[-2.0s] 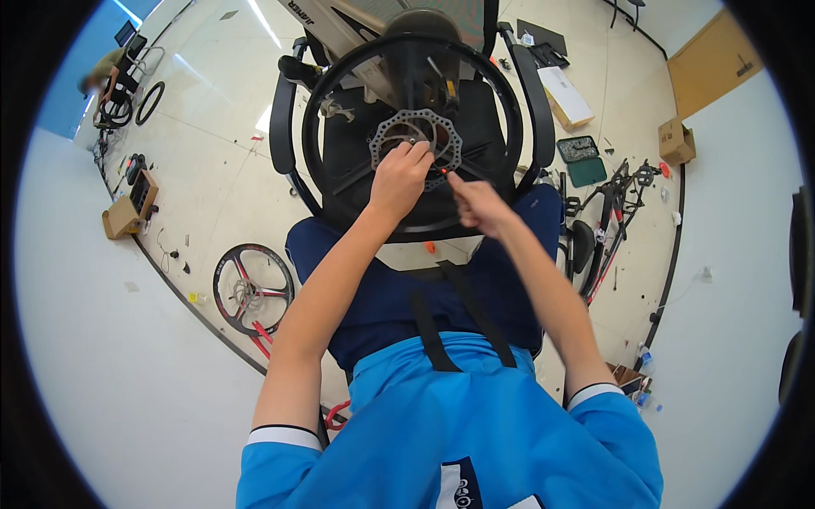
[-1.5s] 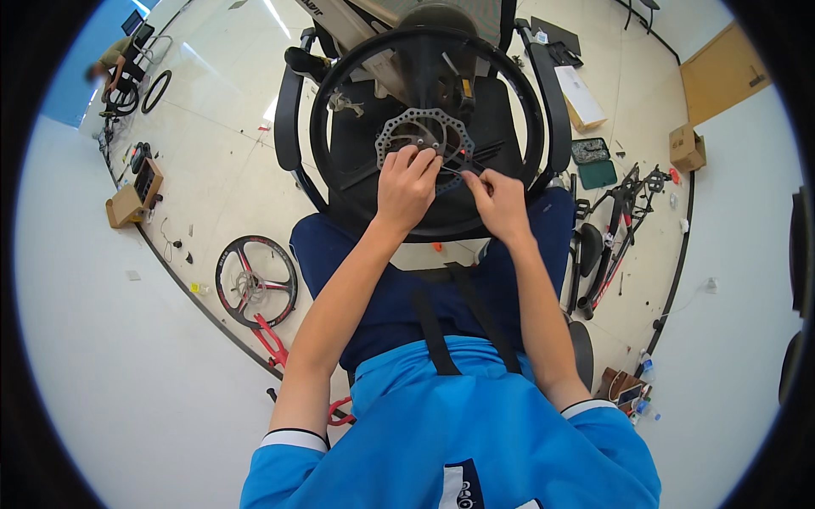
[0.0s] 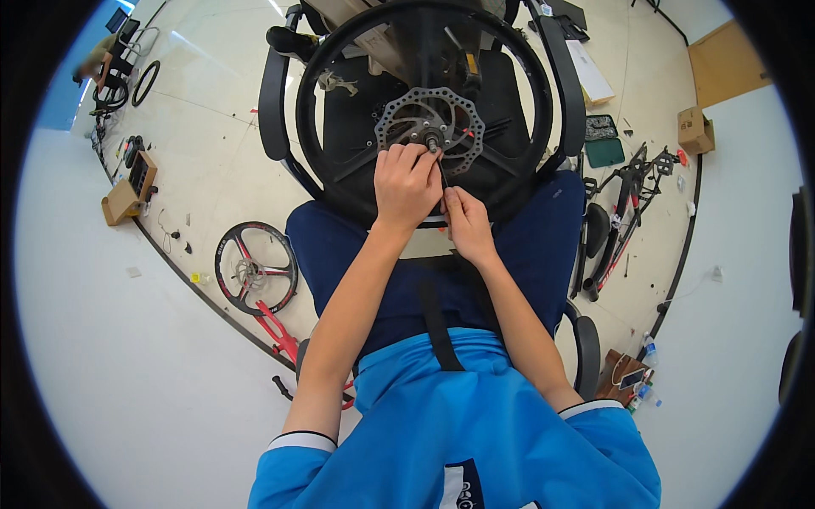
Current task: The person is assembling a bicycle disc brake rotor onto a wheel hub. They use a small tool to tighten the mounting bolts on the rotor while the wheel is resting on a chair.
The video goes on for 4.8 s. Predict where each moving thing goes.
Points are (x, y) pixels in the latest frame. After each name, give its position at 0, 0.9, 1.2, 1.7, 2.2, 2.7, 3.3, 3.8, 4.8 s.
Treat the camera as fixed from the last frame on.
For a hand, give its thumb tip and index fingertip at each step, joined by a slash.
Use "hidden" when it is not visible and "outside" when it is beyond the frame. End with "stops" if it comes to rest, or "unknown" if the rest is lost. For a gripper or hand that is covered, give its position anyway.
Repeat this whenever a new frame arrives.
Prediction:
black bicycle wheel with disc brake rotor: (429, 123) (429, 126) (429, 126) (428, 124) (430, 124) (430, 124) (430, 129) (426, 157) (421, 129)
black hex key: (443, 177) (440, 185) (438, 184) (437, 182) (433, 180) (441, 178) (456, 163) (453, 187) (451, 166)
left hand: (434, 159)/(436, 153) (433, 163)/(435, 157) (433, 162)/(434, 158) (433, 161)/(434, 158) (430, 163)/(434, 154) (432, 159)/(436, 151) (432, 168)/(435, 162) (431, 194)/(425, 187) (422, 168)/(372, 131)
right hand: (447, 190)/(445, 212) (445, 194)/(443, 217) (442, 192)/(441, 216) (442, 188)/(438, 215) (431, 185)/(422, 212) (445, 187)/(445, 216) (471, 165)/(485, 175) (469, 181)/(476, 190) (475, 159)/(475, 162)

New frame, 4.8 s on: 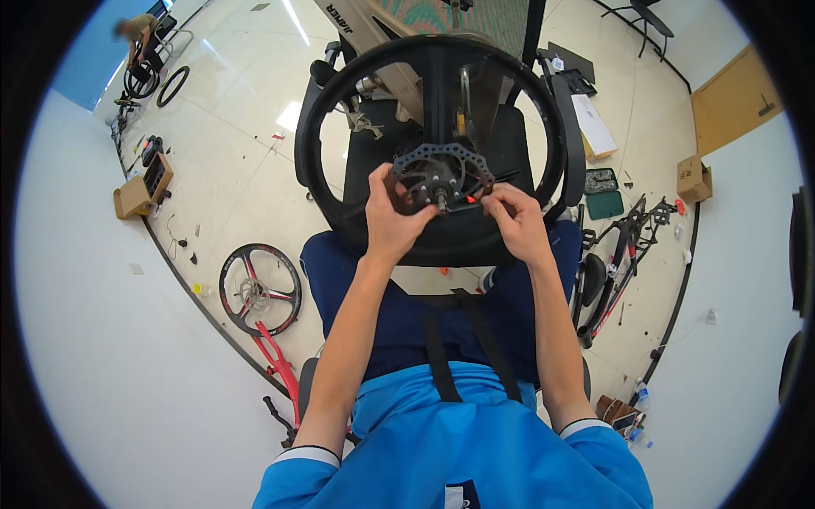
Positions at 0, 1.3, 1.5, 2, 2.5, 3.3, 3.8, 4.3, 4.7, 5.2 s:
black hex key: (463, 207) (465, 211) (463, 212) (458, 205) (457, 206) (422, 214) (444, 209) (435, 213) (431, 211) (451, 199)
left hand: (437, 207)/(396, 168) (442, 217)/(444, 210) (441, 213)/(442, 207) (447, 215)/(444, 210) (455, 218)/(448, 217) (409, 197)/(410, 186) (431, 196)/(432, 187) stops
right hand: (485, 202)/(485, 205) (479, 208)/(484, 209) (481, 211)/(482, 213) (471, 201)/(479, 197) (466, 201)/(476, 197) (432, 230)/(432, 227) (452, 225)/(452, 224) (436, 231)/(430, 232) (425, 226)/(416, 236) (467, 208)/(466, 213)

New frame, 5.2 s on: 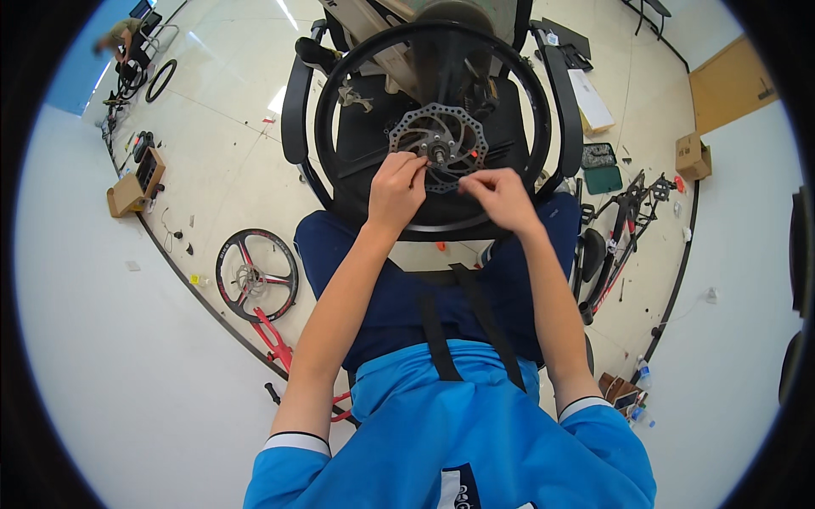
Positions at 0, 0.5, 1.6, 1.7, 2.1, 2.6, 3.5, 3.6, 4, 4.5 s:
black hex key: (444, 174) (436, 182) (419, 184) (417, 184) (416, 187) (438, 182) hidden hidden hidden hidden
right hand: (462, 183)/(461, 189) (446, 200)/(446, 204) (406, 195)/(395, 206) (403, 192)/(392, 202) (411, 199)/(402, 212) (449, 197)/(447, 204) (403, 181)/(390, 191) stops

